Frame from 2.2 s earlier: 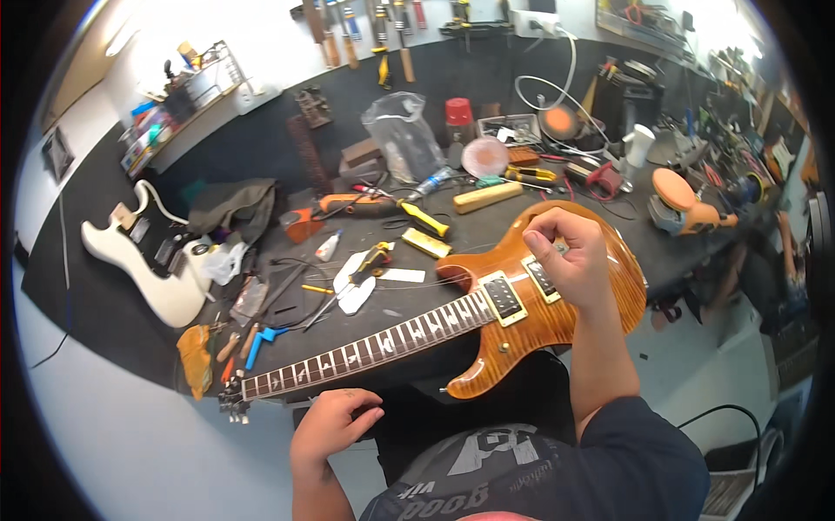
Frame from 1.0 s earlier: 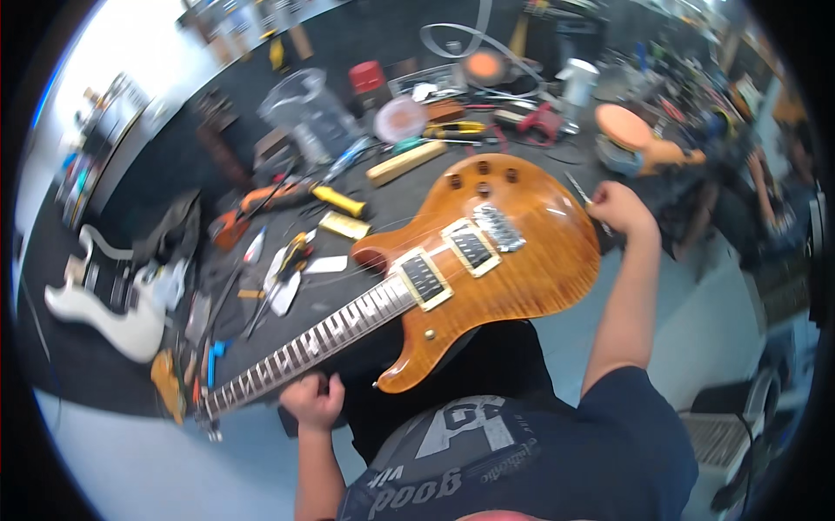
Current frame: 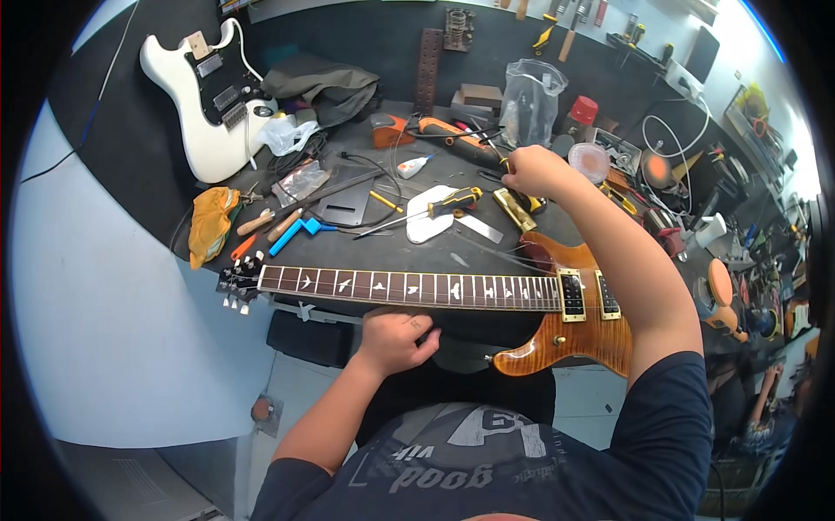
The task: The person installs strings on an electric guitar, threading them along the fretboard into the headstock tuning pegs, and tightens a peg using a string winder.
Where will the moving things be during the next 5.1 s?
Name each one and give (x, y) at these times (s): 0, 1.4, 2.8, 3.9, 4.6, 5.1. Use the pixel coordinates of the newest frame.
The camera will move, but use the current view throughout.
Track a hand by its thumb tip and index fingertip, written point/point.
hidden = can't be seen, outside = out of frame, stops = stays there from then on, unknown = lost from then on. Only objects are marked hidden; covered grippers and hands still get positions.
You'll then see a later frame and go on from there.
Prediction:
left hand: (437, 328)/(421, 330) (439, 331)/(429, 329) (402, 296)/(387, 303) (419, 310)/(408, 318) stops
right hand: (514, 176)/(521, 171) (373, 222)/(372, 210) (666, 302)/(665, 301) (671, 304)/(671, 305) stops

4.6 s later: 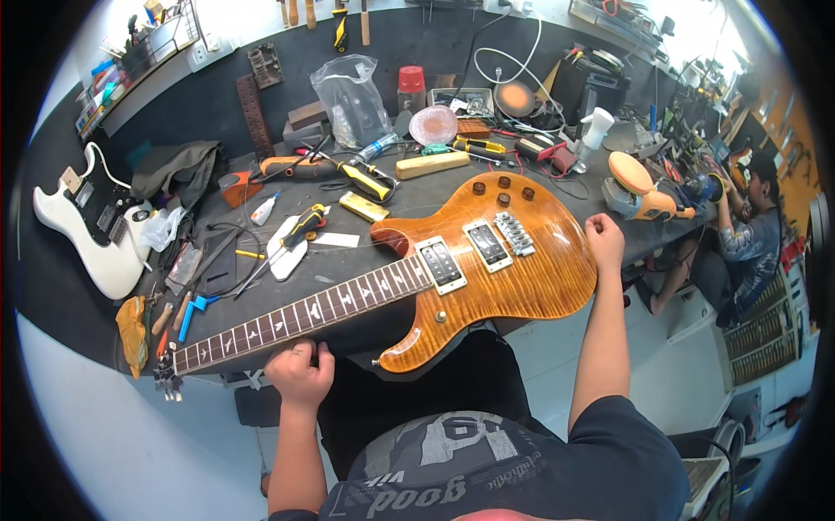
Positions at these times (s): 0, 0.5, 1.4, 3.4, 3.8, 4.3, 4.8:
dark green cloth bag: (176, 169) (176, 169) (176, 169) (176, 167) (167, 130) (178, 148) (174, 147)
left hand: (322, 343)/(313, 352) (320, 342)/(312, 354) (330, 347)/(319, 327) (189, 178)/(189, 150) (150, 133)/(143, 120) (198, 177)/(186, 145) (174, 170)/(175, 145)
right hand: (588, 219)/(590, 220) (587, 219)/(589, 221) (585, 216)/(589, 220) (608, 224)/(608, 233) (618, 229)/(617, 238) stops

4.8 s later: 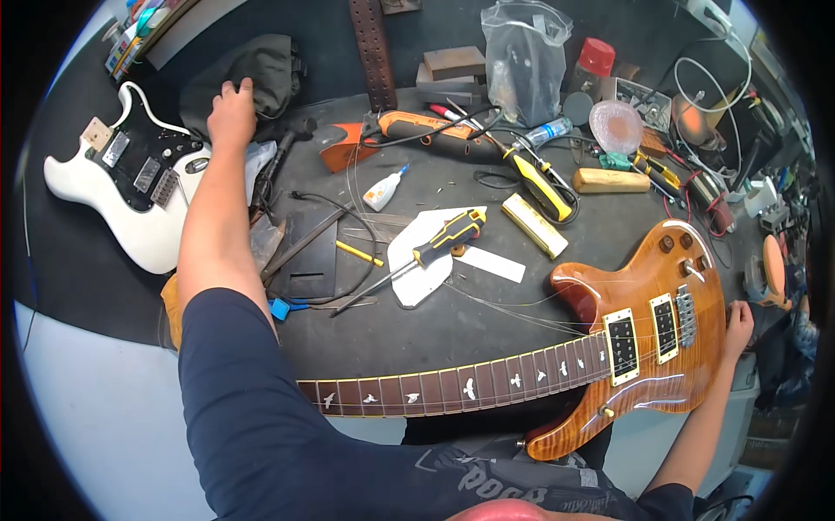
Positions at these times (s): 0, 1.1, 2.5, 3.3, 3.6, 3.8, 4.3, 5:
dark green cloth bag: (245, 81) (249, 98) stops
gray slotted plate: (308, 257) (308, 257) (265, 189) (261, 209) stops
yellow rag: (171, 307) (171, 307) (171, 307) (171, 307) (171, 307) (171, 307) (149, 291) (195, 335)
left hand: (244, 109)/(246, 78) (272, 147)/(265, 134) (266, 167)/(257, 145) (182, 210)/(184, 171) (203, 240)/(205, 246) (200, 261)/(196, 261) (132, 269)/(133, 263) (198, 280)/(192, 269)
right hand: (735, 296)/(731, 305) (738, 293)/(732, 301) (727, 273)/(725, 279) (726, 268)/(725, 271) (727, 269)/(727, 272) (726, 270)/(726, 272) (726, 270)/(726, 273) (722, 279)/(722, 282)

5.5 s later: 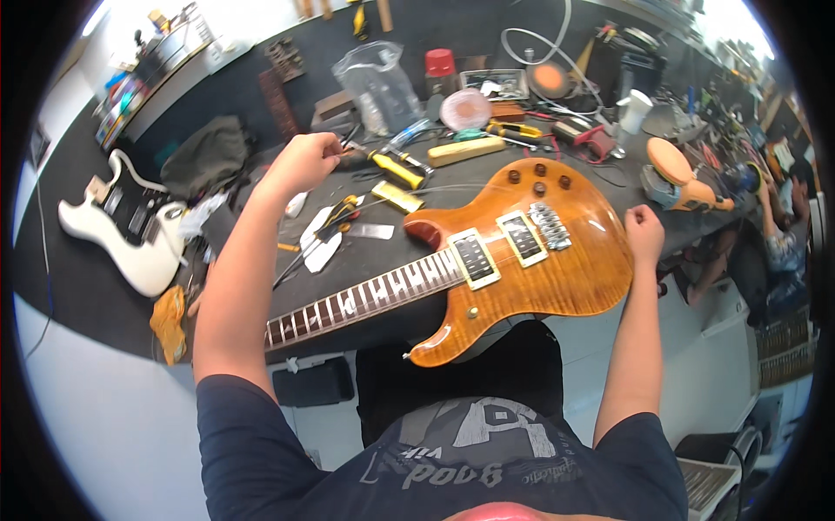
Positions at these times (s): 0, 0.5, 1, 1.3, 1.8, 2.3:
round pink-white disc: (466, 111) (466, 111) (466, 111) (463, 111) (435, 51) (479, 107)
left hand: (332, 159)/(334, 149) (441, 163)/(441, 148) (425, 149)/(436, 135) (460, 120)/(450, 103) (450, 62)/(431, 52) (466, 76)/(440, 49)

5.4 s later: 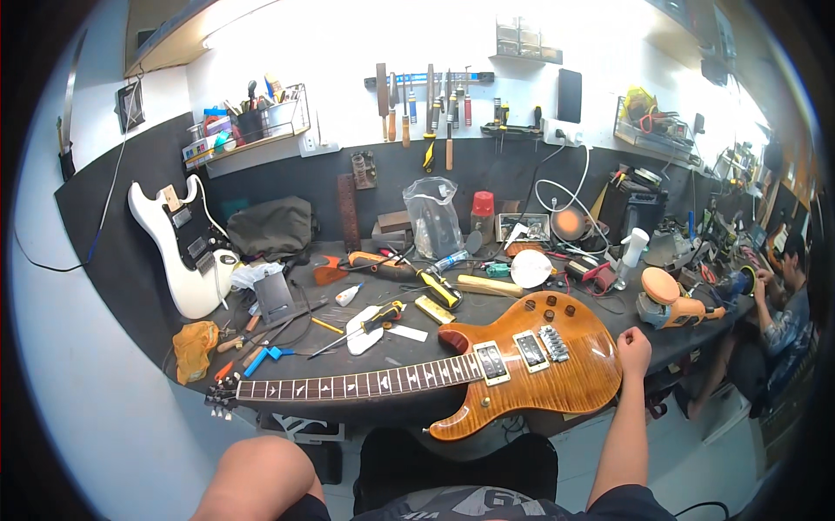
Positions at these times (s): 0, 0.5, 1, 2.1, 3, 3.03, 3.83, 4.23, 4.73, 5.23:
right hand: (619, 330)/(621, 332) (618, 328)/(622, 330) (620, 330)/(622, 333) (633, 332)/(635, 336) (621, 331)/(623, 334) (619, 330)/(621, 333) (619, 328)/(620, 332) (667, 320)/(679, 287) (665, 326)/(669, 289) (669, 337)/(678, 299)

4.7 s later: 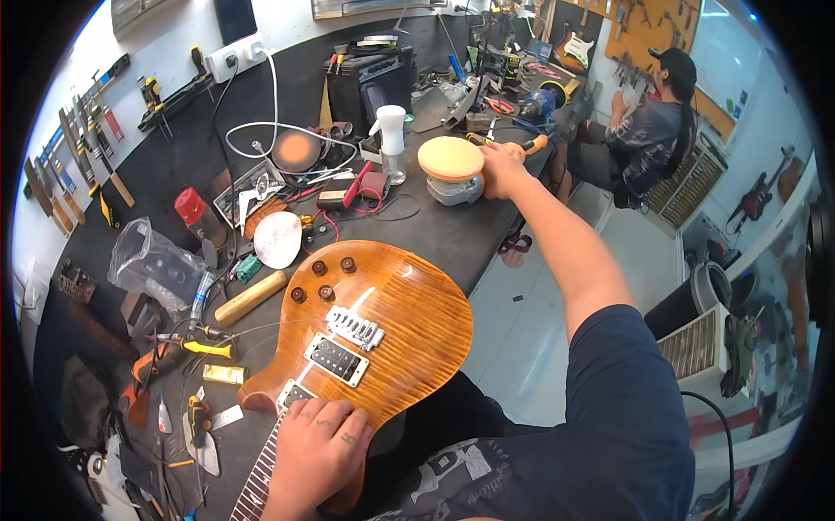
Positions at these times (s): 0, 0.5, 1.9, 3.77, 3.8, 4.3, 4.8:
yellow-black handled pliers: (198, 335) (198, 335) (198, 335) (196, 326) (196, 328) (186, 347) (174, 371)
orange power polisher: (472, 167) (489, 175) (381, 203) stops
yellow-black screwdriver: (198, 430) (198, 430) (198, 430) (198, 430) (198, 430) (197, 438) (177, 449)
left hand: (367, 428)/(360, 417) (365, 430)/(362, 416) (377, 415)/(371, 411) (379, 412)/(373, 408) (380, 412)/(373, 408) (384, 410)/(377, 406) (382, 407)/(380, 403)
right hand: (490, 188)/(472, 148) (502, 199)/(491, 155) (406, 157)/(402, 152) (211, 338)/(221, 315) (211, 336)/(220, 313) (205, 403)/(196, 399) (243, 415)/(221, 410)

